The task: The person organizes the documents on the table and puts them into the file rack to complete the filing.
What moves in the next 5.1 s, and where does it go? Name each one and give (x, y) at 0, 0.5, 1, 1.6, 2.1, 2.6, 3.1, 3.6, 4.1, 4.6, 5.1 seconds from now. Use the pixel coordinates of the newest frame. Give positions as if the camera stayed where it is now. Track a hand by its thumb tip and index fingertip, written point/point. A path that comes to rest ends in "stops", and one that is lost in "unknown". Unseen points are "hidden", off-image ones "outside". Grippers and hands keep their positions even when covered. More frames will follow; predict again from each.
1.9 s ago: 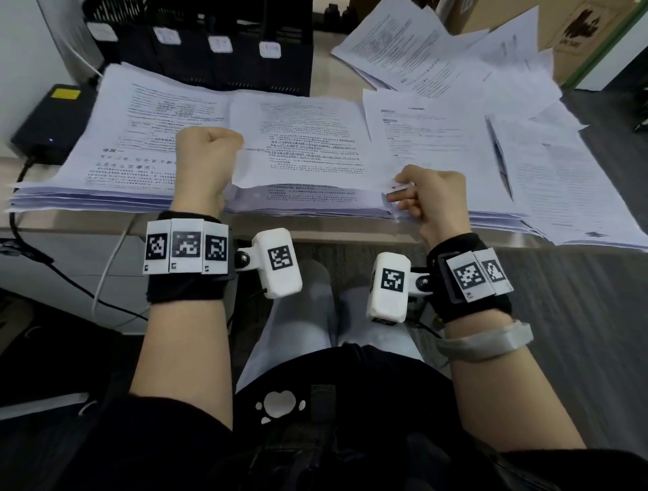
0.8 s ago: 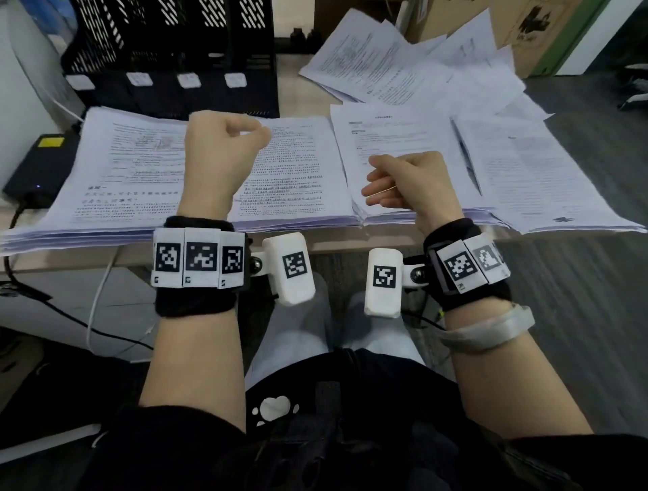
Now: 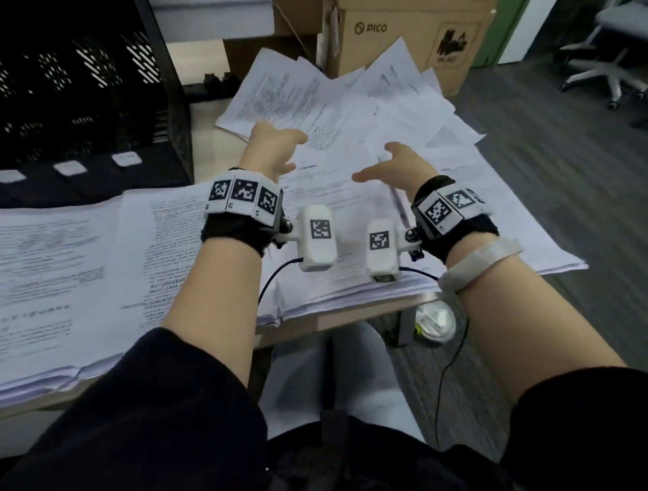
worksheet with table and heading: (289, 101) (289, 101) (301, 107) (297, 76) (299, 48) (285, 20) (266, 53) (302, 108) (300, 92) (222, 98) (159, 114)
two-column sheet with small picture: hidden hidden hidden hidden hidden (340, 71) (365, 156) (368, 252) (340, 250) (288, 256) (229, 266)
sheet with dense text: hidden hidden hidden hidden hidden (307, 119) (288, 206) (328, 281) (307, 280) (275, 279) (255, 290)
left hand: (308, 136)/(282, 133) (286, 136)/(274, 137) (290, 123)/(284, 125) (300, 112)/(304, 109) (272, 39)/(269, 45) outside/(233, 19) (247, 93)/(251, 85) (278, 166)/(267, 145) (245, 207)/(191, 174) (184, 210)/(147, 200) (81, 228)/(79, 200)
right hand: (353, 172)/(387, 148) (357, 199)/(405, 165) (353, 204)/(401, 169) (353, 206)/(401, 170) (353, 207)/(400, 169) (355, 188)/(406, 164) (385, 147)/(397, 160) (405, 190)/(412, 177) (399, 185)/(400, 180) (328, 194)/(337, 194) (280, 224)/(272, 215)

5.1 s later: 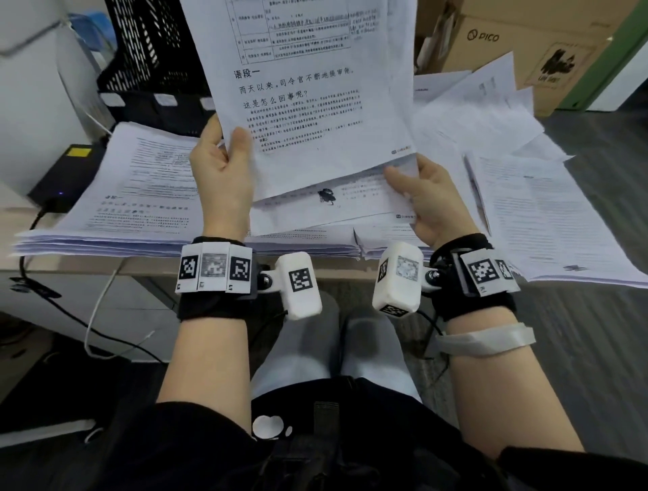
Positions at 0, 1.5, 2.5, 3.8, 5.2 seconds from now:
worksheet with table and heading: (304, 66) (171, 170) (152, 184) stops
two-column sheet with small picture: (334, 194) (288, 79) (256, 94) (564, 180) (568, 214)
sheet with dense text: (349, 221) hidden (270, 228) (431, 104) (471, 116)
left hand: (242, 131)/(247, 109) (61, 192)/(40, 174) (181, 135)/(168, 142) (425, 128)/(433, 118) (419, 143)/(455, 124)
right hand: (384, 171)/(381, 161) (300, 166)/(293, 157) (334, 148)/(325, 162) (622, 248)/(609, 248) (555, 195)/(555, 179)

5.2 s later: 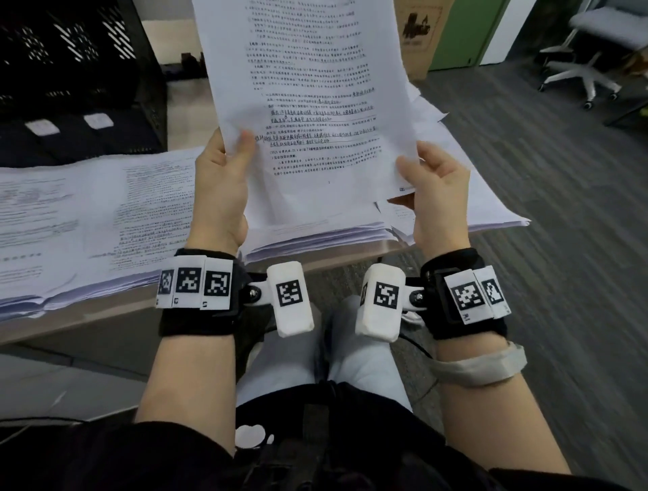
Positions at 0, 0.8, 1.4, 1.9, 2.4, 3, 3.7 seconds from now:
sheet with dense text: (309, 96) (150, 145) (157, 196) stops
worksheet with gray section labels: (279, 78) (279, 78) (279, 78) (279, 78) (279, 78) (279, 78) (291, 57)
left hand: (254, 135)/(270, 110) (79, 235)/(45, 203) (54, 240)/(41, 218) (164, 127)/(177, 112) (273, 99)/(273, 107) (291, 122)/(254, 122) (291, 78)/(281, 96)
right hand: (400, 161)/(394, 145) (250, 217)/(249, 197) (217, 226)/(215, 210) (256, 147)/(258, 132) (326, 135)/(367, 110) (328, 180)/(381, 145) (325, 179)/(379, 147)

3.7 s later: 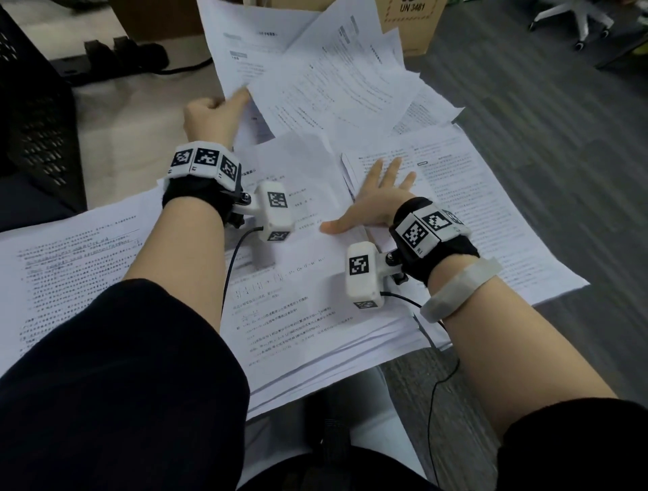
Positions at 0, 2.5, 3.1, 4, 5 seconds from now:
worksheet with gray section labels: (334, 81) outside outside outside (185, 162)
worksheet with gray section labels: (248, 51) (152, 88) outside hidden outside
worksheet with table and heading: hidden (217, 142) (14, 284) outside (183, 415)
left hand: (253, 85)/(242, 111) outside unknown
right hand: (317, 229)/(381, 168) outside outside outside/(36, 19) (300, 289)/(340, 313)

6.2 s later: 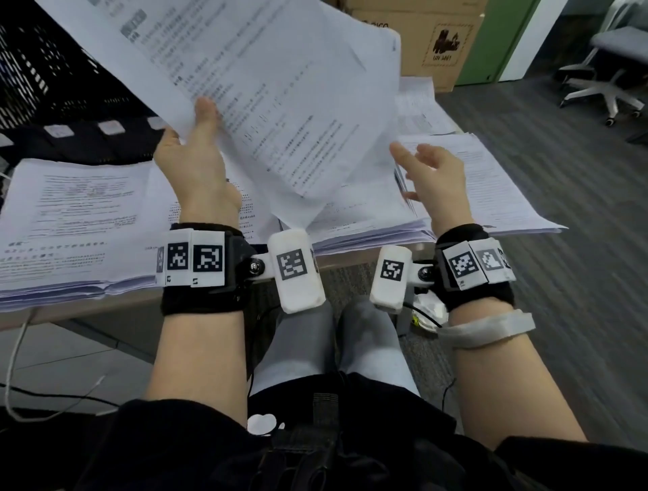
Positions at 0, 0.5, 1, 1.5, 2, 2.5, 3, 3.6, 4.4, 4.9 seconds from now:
worksheet with gray section labels: (253, 86) (282, 106) (291, 122) (317, 126) (313, 149) (328, 171) (327, 194) stops
worksheet with table and heading: (370, 71) (397, 119) (400, 138) (439, 141) (492, 126) (486, 126) (402, 95) (234, 104) (62, 204) (55, 221)
left hand: (214, 97)/(208, 96) (244, 116)/(234, 107) (238, 126)/(231, 122) (257, 134)/(256, 136) (262, 165)/(270, 155) (275, 191)/(284, 156) (304, 124)/(319, 142) (165, 168)/(165, 144) outside outside
right hand: (392, 142)/(414, 149) (388, 164)/(399, 170) (397, 179)/(393, 171) (451, 176)/(447, 174) (527, 183)/(524, 173) (520, 177)/(522, 166) (449, 159)/(452, 146) (330, 159)/(335, 153) (124, 243)/(133, 229) (60, 258)/(90, 259)

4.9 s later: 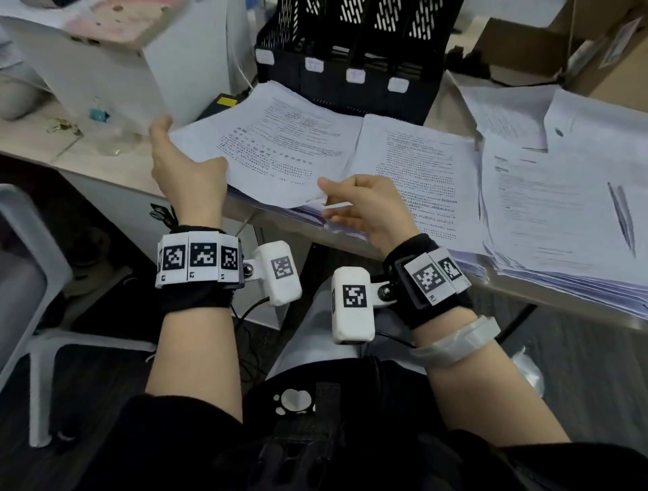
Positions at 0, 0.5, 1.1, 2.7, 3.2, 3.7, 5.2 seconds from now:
worksheet with table and heading: (273, 142) (300, 160) (300, 160) (300, 160) (300, 160) (300, 160) hidden
sheet with dense text: (506, 113) (506, 113) (506, 113) hidden outside outside outside
two-column sheet with small picture: (602, 130) (602, 130) (602, 130) (602, 130) (602, 130) (602, 130) outside
left hand: (220, 158)/(168, 117) (315, 119)/(295, 93) (547, 90)/(542, 91) unknown
right hand: (316, 182)/(338, 193) (389, 143)/(407, 160) (586, 99)/(584, 105) (565, 215)/(638, 211) (566, 213)/(637, 211) (572, 209)/(636, 210) (570, 222)/(623, 211)

